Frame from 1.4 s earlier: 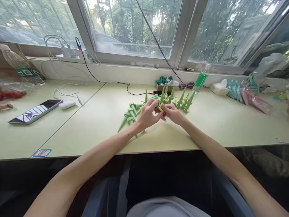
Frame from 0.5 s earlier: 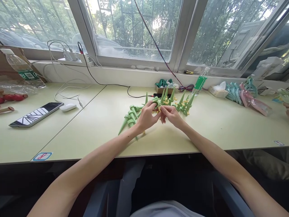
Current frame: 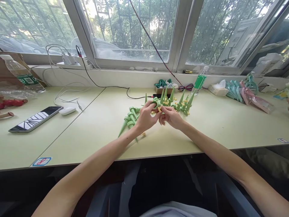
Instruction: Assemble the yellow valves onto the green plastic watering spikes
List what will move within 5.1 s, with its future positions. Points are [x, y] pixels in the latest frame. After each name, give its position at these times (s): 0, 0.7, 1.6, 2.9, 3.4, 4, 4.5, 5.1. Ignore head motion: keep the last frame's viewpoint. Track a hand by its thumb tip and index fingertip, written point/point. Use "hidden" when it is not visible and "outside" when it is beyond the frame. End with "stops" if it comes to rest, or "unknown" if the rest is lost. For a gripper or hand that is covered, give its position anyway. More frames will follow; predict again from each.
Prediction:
green plastic watering spike: [156, 105] [156, 103] [160, 100] [157, 105] [157, 106] stops
left hand: [160, 111]/[159, 111] [160, 110]/[161, 109] [161, 110]/[163, 104] [159, 115]/[156, 111] [160, 115]/[158, 111] [160, 115]/[157, 111] [161, 115]/[157, 113] [161, 116]/[156, 114]
right hand: [161, 106]/[157, 113] [161, 105]/[159, 110] [162, 103]/[161, 108] [156, 111]/[157, 116] [159, 110]/[158, 115] [157, 112]/[157, 116] [156, 113]/[158, 118] [157, 111]/[160, 118]

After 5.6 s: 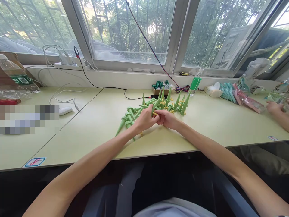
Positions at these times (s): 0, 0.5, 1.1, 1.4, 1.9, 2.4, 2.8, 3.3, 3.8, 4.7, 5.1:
left hand: [156, 116]/[153, 114] [157, 116]/[152, 114] [157, 117]/[153, 114] [157, 118]/[153, 114] [156, 119]/[154, 115] [156, 117]/[151, 115] [157, 117]/[152, 116] [156, 116]/[152, 115] [156, 117]/[152, 116] [160, 117]/[156, 118] [157, 105]/[156, 117]
right hand: [154, 112]/[157, 117] [152, 113]/[156, 119] [152, 114]/[156, 120] [152, 114]/[155, 120] [153, 114]/[155, 120] [153, 114]/[155, 120] [154, 114]/[158, 119] [153, 114]/[154, 118] [153, 115]/[156, 120] [156, 108]/[158, 120] [158, 106]/[157, 117]

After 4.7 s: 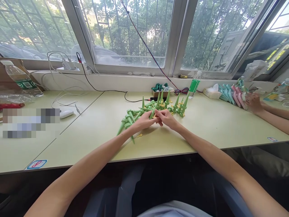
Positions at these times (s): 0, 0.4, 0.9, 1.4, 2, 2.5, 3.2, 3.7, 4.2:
left hand: [160, 119]/[156, 120] [156, 107]/[156, 119] [154, 107]/[153, 119] [157, 109]/[152, 119] [158, 110]/[153, 119] [157, 110]/[153, 120] [153, 106]/[153, 118] [156, 108]/[153, 119] [154, 110]/[150, 116]
right hand: [155, 110]/[157, 122] [157, 108]/[157, 119] [152, 116]/[156, 122] [149, 121]/[154, 122] [150, 121]/[154, 123] [150, 121]/[155, 123] [150, 120]/[158, 123] [151, 117]/[160, 122] [156, 109]/[163, 116]

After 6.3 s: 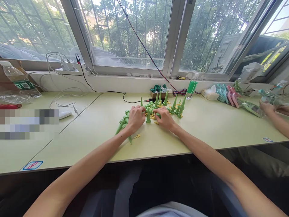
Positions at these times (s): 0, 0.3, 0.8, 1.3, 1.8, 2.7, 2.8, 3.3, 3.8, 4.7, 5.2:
green plastic watering spike: [148, 118] [148, 118] [148, 118] [148, 118] [148, 118] [148, 118] [148, 118] [148, 118] [148, 115] [146, 112] [146, 112]
small yellow valve: [154, 116] [154, 115] [153, 116] [154, 116] [151, 118] [146, 121] [146, 121] [155, 114] stops
left hand: [144, 112]/[146, 112] [145, 116]/[147, 117] [145, 117]/[146, 118] [145, 117]/[147, 118] [144, 116]/[146, 118] [145, 117]/[145, 119] [145, 118]/[145, 119] [145, 110]/[148, 111] [151, 114]/[151, 114] [149, 110]/[148, 110] [149, 110]/[148, 110]
right hand: [155, 115]/[152, 113] [155, 115]/[152, 114] [155, 115]/[152, 116] [154, 115]/[152, 117] [151, 119]/[149, 121] [145, 126]/[144, 127] [148, 122]/[147, 123] [156, 114]/[156, 116] [156, 116]/[156, 117] stops

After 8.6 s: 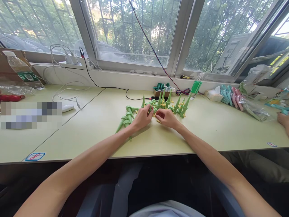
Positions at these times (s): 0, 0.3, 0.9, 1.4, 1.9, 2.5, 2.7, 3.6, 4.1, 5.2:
left hand: [153, 111]/[153, 111] [154, 111]/[153, 112] [154, 111]/[153, 113] [154, 112]/[153, 113] [154, 112]/[154, 114] [154, 113]/[154, 115] [154, 113]/[154, 115] [157, 115]/[154, 117] [156, 117]/[155, 116] [157, 118]/[154, 116]

